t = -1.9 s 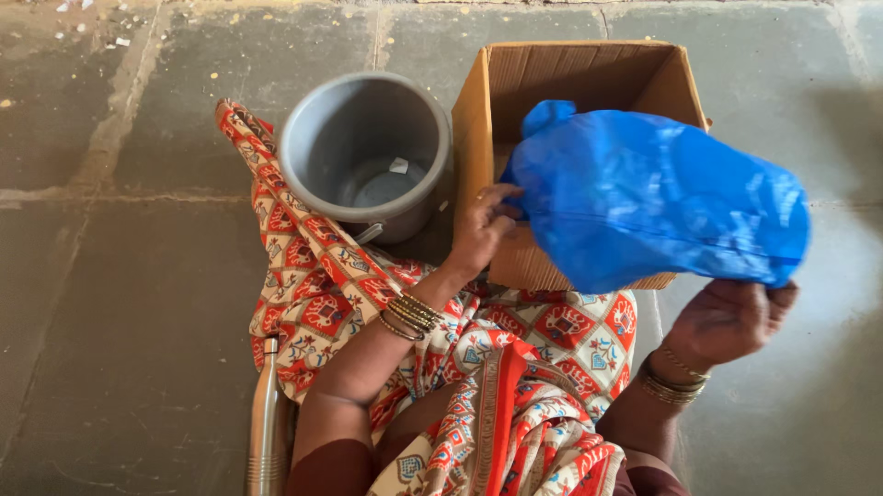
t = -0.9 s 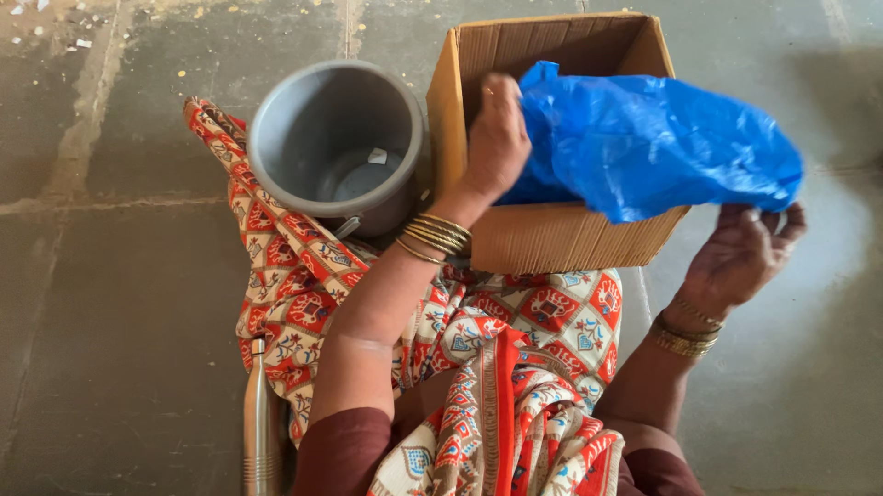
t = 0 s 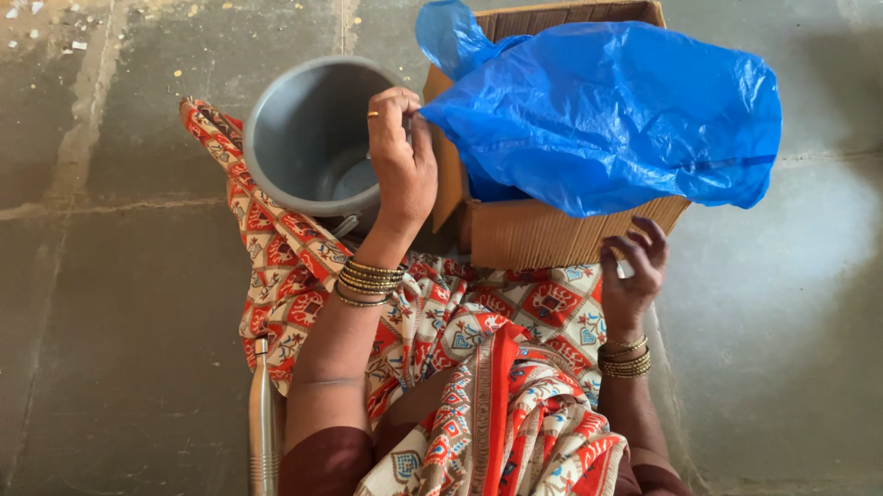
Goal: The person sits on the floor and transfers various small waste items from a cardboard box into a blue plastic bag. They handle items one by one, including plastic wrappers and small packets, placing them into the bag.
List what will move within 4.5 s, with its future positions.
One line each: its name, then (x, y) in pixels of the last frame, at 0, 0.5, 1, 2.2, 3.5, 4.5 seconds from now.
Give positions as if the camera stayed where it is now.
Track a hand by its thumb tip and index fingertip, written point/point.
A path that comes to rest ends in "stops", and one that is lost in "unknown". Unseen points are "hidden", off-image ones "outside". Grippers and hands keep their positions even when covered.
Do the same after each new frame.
blue plastic bag: (607, 113) (639, 102) (653, 95) (530, 76) (564, 88) (444, 126)
left hand: (418, 115)/(416, 109) (467, 137)/(459, 115) (505, 205)/(465, 129) (457, 125)/(485, 117) (462, 193)/(471, 181) (362, 193)/(331, 158)
right hand: (604, 247)/(609, 239) (585, 195)/(628, 158) (691, 189)/(714, 165) (630, 148)/(638, 138) (634, 139)/(639, 132) (436, 232)/(408, 221)

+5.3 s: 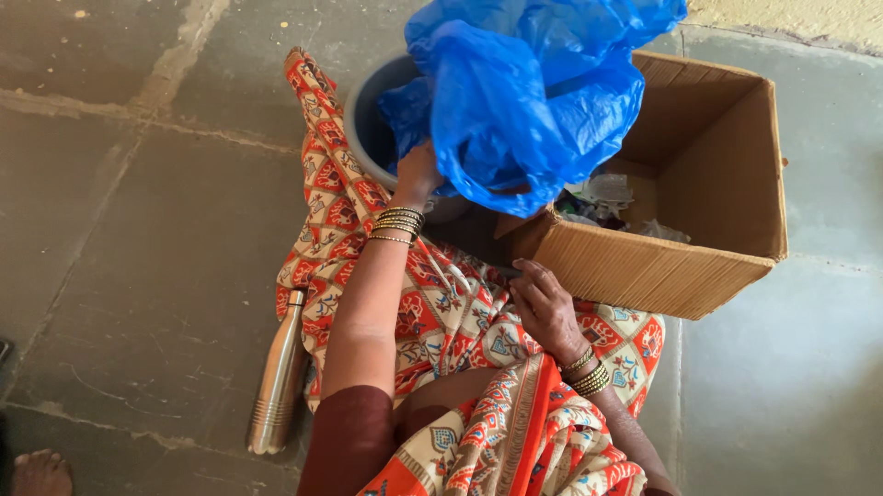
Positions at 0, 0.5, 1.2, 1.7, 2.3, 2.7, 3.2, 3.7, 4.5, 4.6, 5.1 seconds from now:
blue plastic bag: (524, 96) (525, 103) (489, 97) (484, 89) (483, 117) (474, 124) (451, 112) (448, 102) (421, 108) (432, 113) (435, 126)
left hand: (453, 161)/(444, 142) (484, 193)/(467, 167) (489, 183)/(480, 164) (483, 193)/(484, 165) (365, 209)/(389, 217) (371, 212)/(327, 194) (455, 227)/(411, 186) (434, 188)/(430, 167) (375, 200)/(382, 177) (403, 208)/(418, 188) (458, 243)/(471, 252)
right hand: (514, 290)/(514, 283) (511, 299)/(510, 290) (510, 304)/(509, 292) (528, 207)/(507, 175) (496, 289)/(498, 260) (487, 303)/(480, 283) (557, 248)/(579, 215) (555, 257)/(573, 215) (476, 204)/(499, 144) (465, 217)/(495, 171) (520, 234)/(526, 210)

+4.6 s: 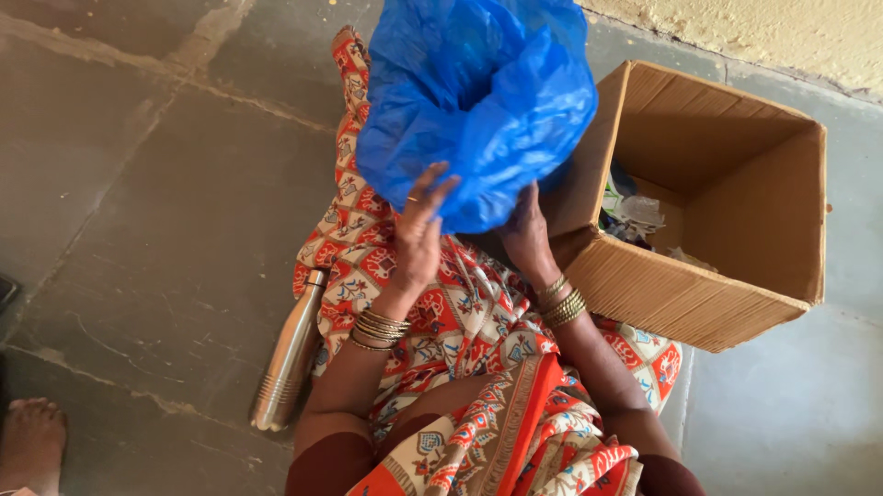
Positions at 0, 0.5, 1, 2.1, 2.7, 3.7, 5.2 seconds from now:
blue plastic bag: (476, 110) (476, 124) (474, 134) (493, 137) (491, 139) (493, 167) (479, 160)
left hand: (439, 201)/(457, 182) (485, 242)/(496, 252) (504, 294)/(507, 275) (435, 168)/(413, 134) (448, 167)/(403, 149) (445, 203)/(408, 176) (458, 202)/(455, 205)
right hand: (492, 218)/(527, 176) (550, 240)/(559, 216) (554, 212)/(564, 173) (548, 108)/(562, 103) (556, 139)/(583, 116) (552, 80)/(559, 78) (471, 223)/(486, 223)

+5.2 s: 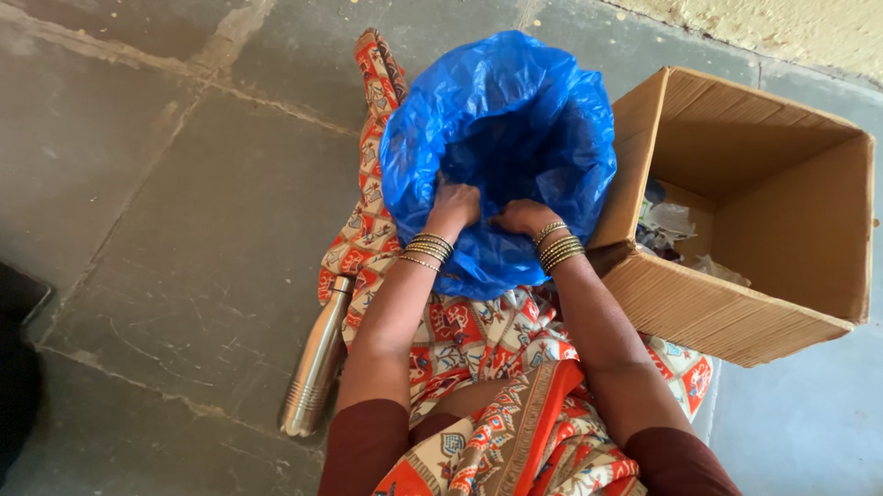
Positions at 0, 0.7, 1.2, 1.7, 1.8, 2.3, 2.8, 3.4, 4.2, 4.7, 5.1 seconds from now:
blue plastic bag: (497, 158) (510, 159) (507, 155) (508, 154) (510, 152) (492, 143) (506, 140) (505, 141) (492, 146) (486, 142) (487, 137)
left hand: (474, 202)/(471, 205) (511, 266)/(483, 237) (483, 201)/(478, 186) (472, 166)/(437, 136) (505, 177)/(495, 148) (515, 182)/(490, 174) (485, 212)/(495, 191) (491, 237)/(492, 228) (495, 269)/(485, 259) (483, 249)/(474, 247) (589, 282)/(613, 254)
right hand: (488, 223)/(503, 222) (543, 146)/(562, 146) (495, 217)/(502, 198) (497, 233)/(499, 199) (498, 234)/(508, 211) (544, 200)/(543, 196) (542, 213)/(542, 211) (588, 261)/(607, 213) (604, 273)/(629, 223) (602, 275)/(626, 223) (600, 270)/(621, 254)

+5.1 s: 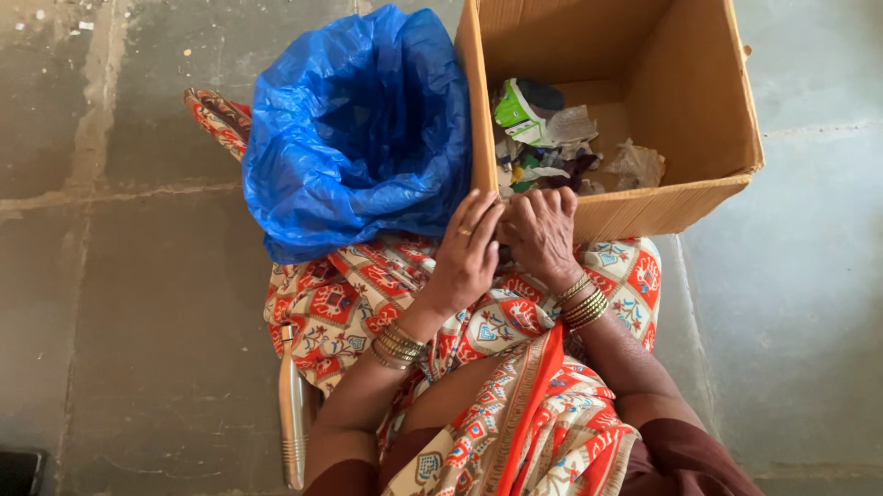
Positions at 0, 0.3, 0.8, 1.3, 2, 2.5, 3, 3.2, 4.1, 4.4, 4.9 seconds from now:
green and white plastic packet: (520, 114) (520, 114) (520, 114) (520, 114) (548, 131) (561, 167) (547, 166) (544, 166) (451, 177) (447, 189) (490, 209)
piece of bubble wrap: (570, 125) (570, 125) (570, 125) (557, 127) (571, 141) (592, 111) (598, 114) (602, 111) (590, 129) (613, 126) (570, 126)
left hand: (492, 242)/(496, 208) (510, 237)/(515, 185) (502, 252)/(524, 213) (501, 245)/(514, 219) (497, 241)/(514, 215) (497, 244)/(508, 207) (540, 214)/(511, 156) (547, 196)/(517, 138) (432, 160)/(443, 159) (440, 178)/(447, 179) (485, 185)/(492, 187)
right hand: (503, 222)/(511, 200) (513, 226)/(513, 196) (565, 150)/(556, 145) (557, 152)/(563, 145) (552, 131)/(565, 118) (592, 158)/(600, 140) (607, 152)/(618, 135) (613, 153)/(622, 134) (608, 155)/(625, 138) (611, 162)/(621, 149) (540, 221)/(550, 150)

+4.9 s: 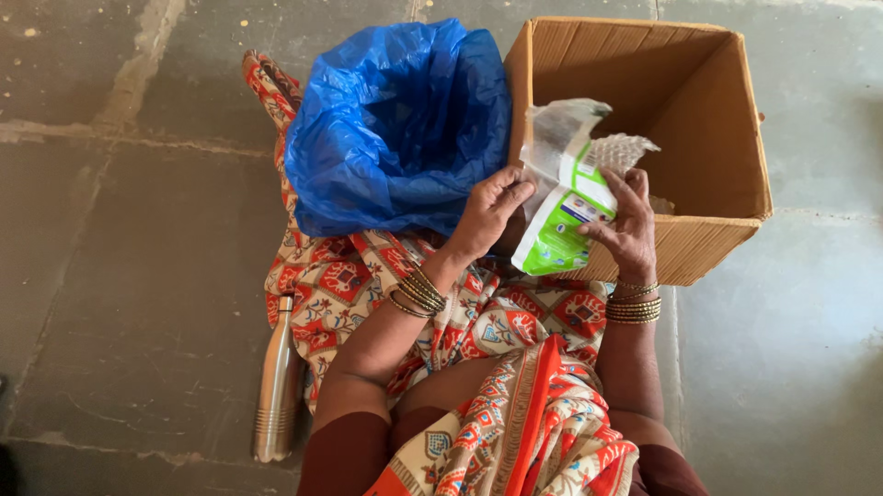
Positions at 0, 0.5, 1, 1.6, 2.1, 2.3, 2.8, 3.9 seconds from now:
green and white plastic packet: (563, 190) (571, 201) (571, 260) (560, 253) (535, 219) (549, 241) (546, 232) (549, 241)
piece of bubble wrap: (621, 152) (608, 163) (609, 175) (611, 193) (581, 176) (530, 190) (529, 187) (534, 193)
left hand: (529, 189)/(535, 192) (528, 217)/(531, 193) (554, 259)/(567, 210) (528, 257)/(527, 245) (501, 232)/(500, 213) (516, 249)/(515, 230) (520, 247)/(509, 221) (501, 243)/(509, 231)
right hand: (575, 232)/(594, 171) (590, 212)/(592, 201) (582, 255)/(581, 235) (623, 238)/(617, 233) (600, 211)/(586, 206) (629, 214)/(579, 208) (551, 235)/(554, 221) (562, 244)/(568, 222)

